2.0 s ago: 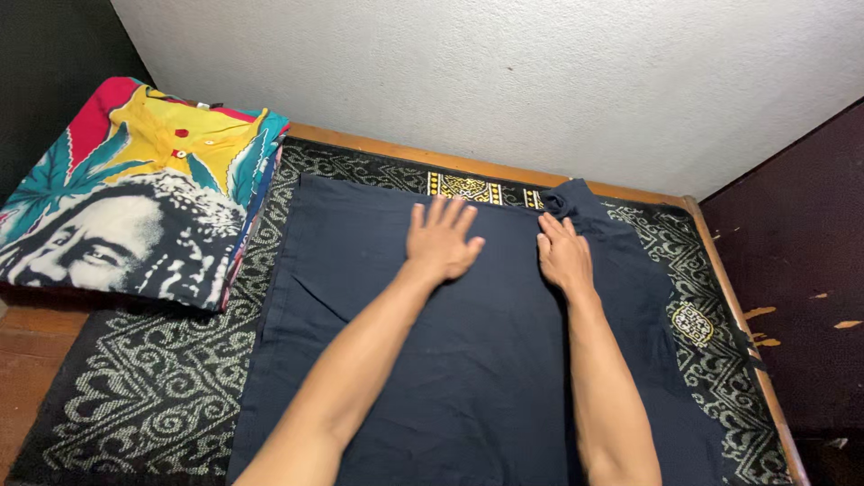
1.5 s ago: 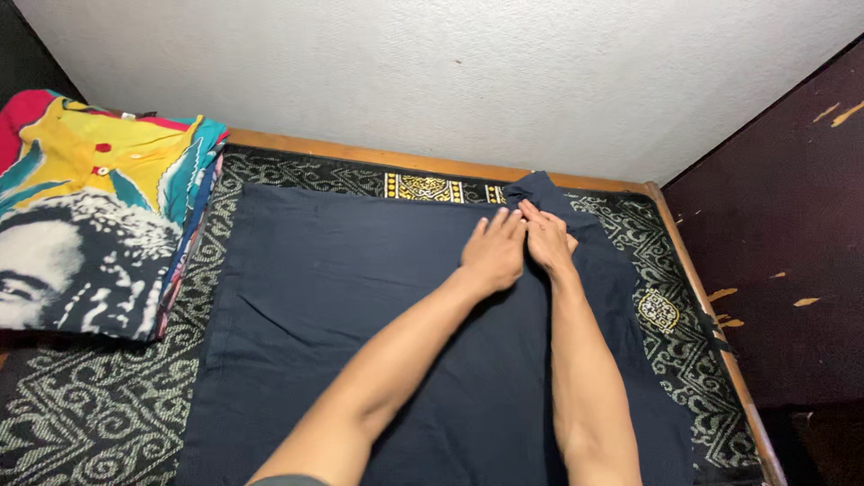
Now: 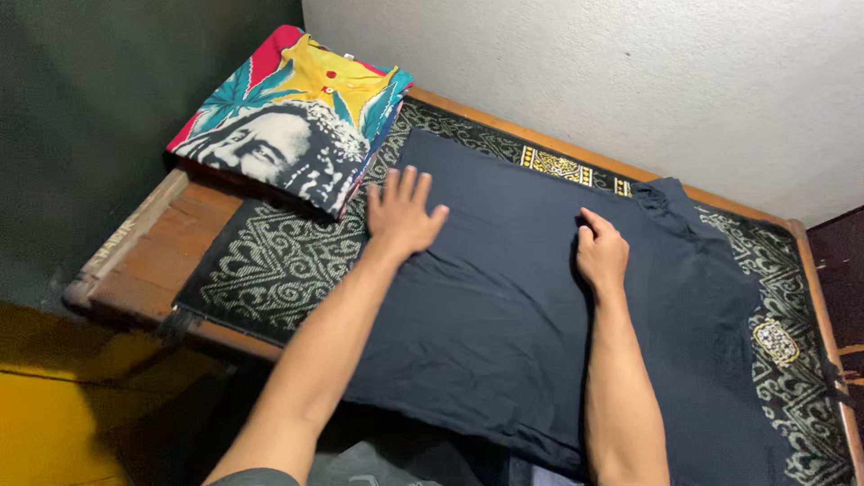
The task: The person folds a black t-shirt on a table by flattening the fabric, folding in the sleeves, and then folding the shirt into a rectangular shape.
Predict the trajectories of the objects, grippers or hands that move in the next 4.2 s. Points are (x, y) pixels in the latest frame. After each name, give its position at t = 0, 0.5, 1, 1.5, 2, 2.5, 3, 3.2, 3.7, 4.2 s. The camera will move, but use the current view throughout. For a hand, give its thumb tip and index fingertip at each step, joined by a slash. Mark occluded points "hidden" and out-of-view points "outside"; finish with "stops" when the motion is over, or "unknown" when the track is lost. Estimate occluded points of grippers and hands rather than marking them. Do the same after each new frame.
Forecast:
black t-shirt: (547, 311) (543, 314) (551, 322) (553, 329) (546, 322) (545, 301) (547, 307) (542, 301) (551, 307) (536, 295)
left hand: (443, 208)/(423, 171) (574, 278)/(572, 244) (463, 252)/(444, 211) (371, 272)/(353, 262) (362, 275)/(350, 273) (406, 239)/(395, 220) (562, 242)/(563, 209) (559, 242)/(560, 213) (543, 235)/(531, 192) (418, 220)/(397, 186)
right hand: (586, 227)/(585, 210) (604, 242)/(602, 223) (581, 275)/(580, 254) (468, 254)/(466, 233) (452, 253)/(453, 234) (447, 249)/(447, 222) (569, 243)/(580, 225) (566, 243)/(575, 225) (571, 242)/(584, 223) (530, 273)/(545, 248)

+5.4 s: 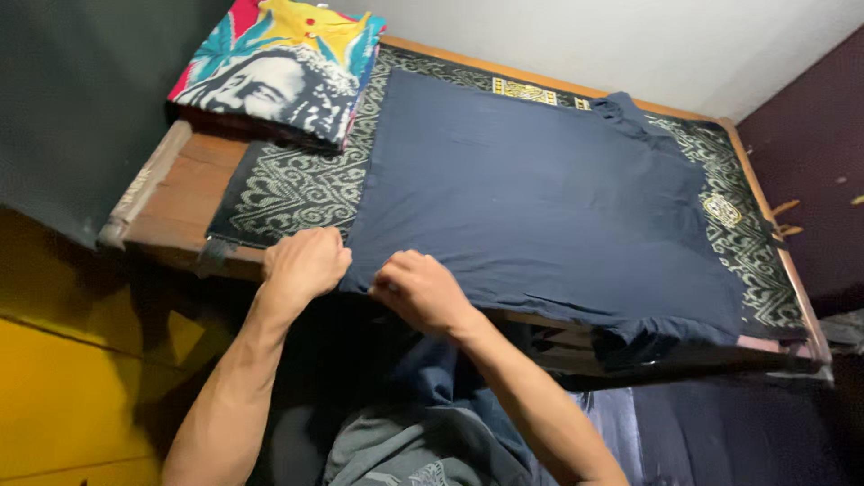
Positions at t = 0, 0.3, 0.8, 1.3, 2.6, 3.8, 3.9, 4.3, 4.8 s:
black t-shirt: (533, 203) (533, 210) (534, 202) (527, 201) (505, 206) (501, 201) (507, 198) (507, 192) (530, 207)
left hand: (354, 248)/(337, 242) (487, 217)/(478, 191) (483, 197)/(464, 160) (480, 189)/(478, 155) (601, 189)/(603, 162) (602, 149)/(604, 133) (600, 161)/(604, 146) (597, 264)/(603, 231) (582, 314)/(592, 278)
right hand: (373, 289)/(381, 281) (541, 191)/(541, 180) (560, 198)/(571, 178) (553, 204)/(568, 185) (666, 192)/(693, 183) (653, 153)/(674, 136) (628, 174)/(644, 156) (653, 268)/(681, 259) (610, 286)/(631, 265)

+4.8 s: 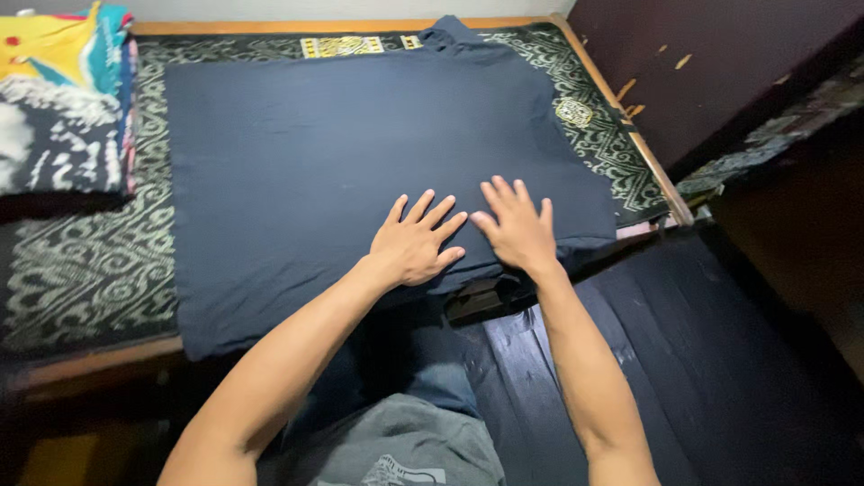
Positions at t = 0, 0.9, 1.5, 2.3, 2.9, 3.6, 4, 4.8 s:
black t-shirt: (371, 165) (374, 177) (374, 183) (358, 155) (360, 163) (352, 165) (361, 131) (360, 127)
left hand: (462, 253)/(461, 211) (451, 267)/(446, 223) (440, 300)/(473, 264) (338, 226)/(325, 186) (208, 334)/(224, 307) (183, 344)/(189, 330) (188, 164)/(187, 169) (195, 159)/(170, 137)
right hand: (483, 211)/(496, 181) (490, 293)/(488, 289) (520, 278)/(519, 272) (342, 215)/(341, 170) (452, 271)/(432, 250) (544, 241)/(529, 237) (493, 113)/(484, 111) (346, 160)/(342, 136)

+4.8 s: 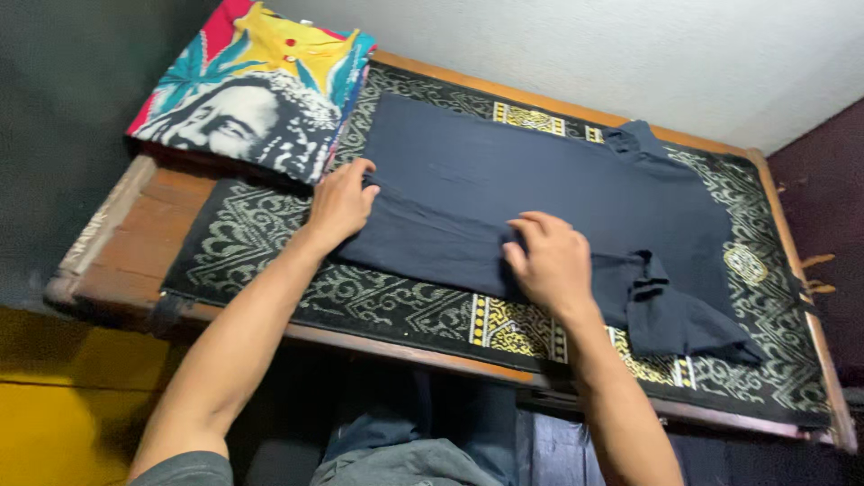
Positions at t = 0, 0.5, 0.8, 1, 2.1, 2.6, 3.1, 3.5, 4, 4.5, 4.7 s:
black t-shirt: (533, 223) (535, 211) (531, 192) (529, 191) (539, 221) (528, 218) (537, 223) (517, 220) (517, 210) (500, 215) (497, 212)
left hand: (380, 188)/(371, 164) (363, 213)/(354, 167) (365, 213)/(356, 172) (369, 213)/(355, 172) (348, 237)/(361, 218) (462, 270)/(460, 227) (455, 267)/(442, 217) (594, 350)/(606, 307) (636, 314)/(681, 285) (656, 301)/(699, 280) (692, 264)/(688, 252)
right hand: (508, 247)/(515, 224) (390, 192)/(400, 177) (373, 182)/(379, 178) (371, 178)/(375, 173) (381, 188)/(389, 173) (478, 266)/(491, 231) (529, 282)/(548, 252) (708, 353)/(705, 329) (725, 330)/(725, 324) (719, 297)/(720, 301) (762, 325)/(746, 336)

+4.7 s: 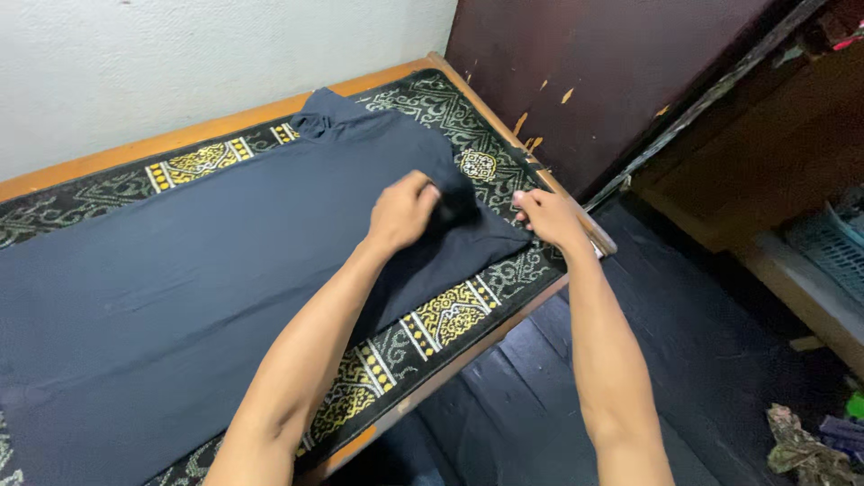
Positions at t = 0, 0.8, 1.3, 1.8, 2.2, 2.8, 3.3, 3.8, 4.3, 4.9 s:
black t-shirt: (243, 277) (238, 280) (245, 279) (238, 277) (239, 275) (242, 270) (239, 274) (242, 276) (244, 276) (258, 263)
left hand: (437, 191)/(429, 180) (387, 302)/(381, 266) (402, 321)/(388, 314) (402, 333)/(387, 315) (399, 327)/(386, 318) (397, 334)/(387, 326) (408, 334)/(399, 319) (401, 328)/(394, 325) (428, 294)/(441, 268) (435, 371)/(426, 301)
right hand: (518, 195)/(517, 207) (499, 220)/(505, 224) (508, 222)/(516, 230) (508, 231)/(527, 237) (487, 212)/(503, 223) (483, 214)/(506, 220) (522, 235)/(526, 242) (513, 240)/(529, 244) (457, 270)/(451, 249) (491, 235)/(504, 200)

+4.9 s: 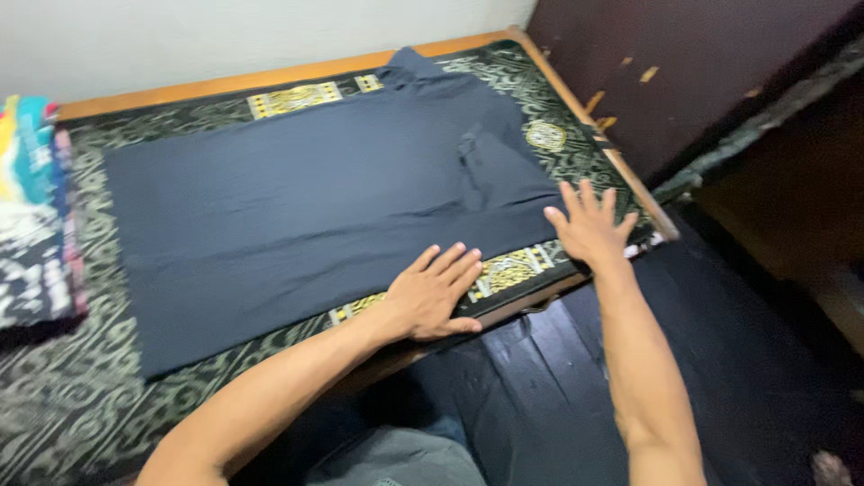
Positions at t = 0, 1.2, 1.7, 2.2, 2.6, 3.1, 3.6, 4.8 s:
black t-shirt: (331, 203) (333, 215) (329, 221) (315, 225) (318, 214) (316, 217) (325, 217) (327, 208)
left hand: (478, 326)/(478, 262) (424, 281)/(420, 244) (282, 356)/(259, 296) (246, 292)/(245, 268) (180, 271)/(145, 275) (231, 296)/(220, 262) (267, 321)/(233, 272) (394, 268)/(383, 234)
right hand: (546, 212)/(564, 182) (433, 254)/(435, 219) (428, 256)/(439, 207) (311, 272)/(301, 246) (267, 302)/(253, 270) (240, 326)/(229, 277) (383, 238)/(383, 202) (539, 198)/(546, 178)

